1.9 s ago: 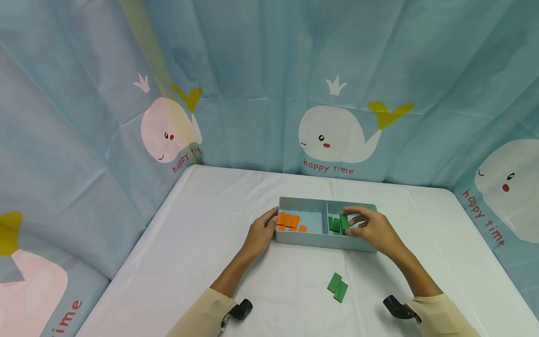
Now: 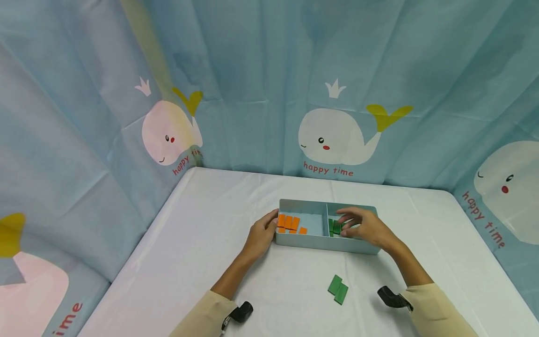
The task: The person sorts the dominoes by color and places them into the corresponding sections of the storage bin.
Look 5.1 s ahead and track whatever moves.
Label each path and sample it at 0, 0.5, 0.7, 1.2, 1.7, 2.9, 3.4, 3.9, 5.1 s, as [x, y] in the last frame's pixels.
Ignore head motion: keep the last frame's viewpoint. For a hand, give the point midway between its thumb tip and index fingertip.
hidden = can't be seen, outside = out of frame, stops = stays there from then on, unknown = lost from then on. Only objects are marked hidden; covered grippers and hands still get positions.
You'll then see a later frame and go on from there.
green domino: [341, 294] [341, 294] [341, 294] [341, 294] [341, 294] [341, 294] [344, 290] [346, 277] [356, 237]
right hand: [335, 225] [342, 222] [345, 223] [349, 235] [345, 255] [333, 291] [339, 288] [343, 275] [355, 234]

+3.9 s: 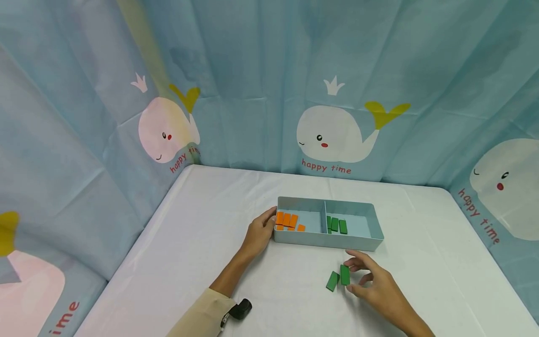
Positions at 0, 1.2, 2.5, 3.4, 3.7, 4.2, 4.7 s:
green domino: [344, 274] [355, 235] [348, 221] [342, 222] [340, 224] [338, 231] hidden
right hand: [342, 272] [354, 232] [346, 218] [339, 217] stops

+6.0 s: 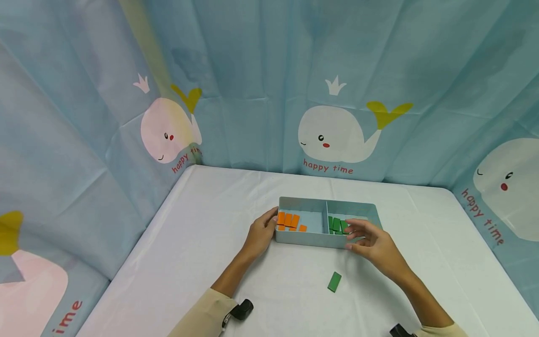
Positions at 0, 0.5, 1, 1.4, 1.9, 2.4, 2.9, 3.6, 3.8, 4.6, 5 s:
green domino: [334, 282] [334, 282] [334, 282] [334, 282] [332, 281] [331, 280] [331, 278] [341, 262] [344, 256] [356, 233] [357, 226]
right hand: [342, 235] [338, 251] [333, 269] [334, 271] [329, 275] [325, 280] [326, 278] [336, 260] [341, 254] [355, 230] [355, 223]

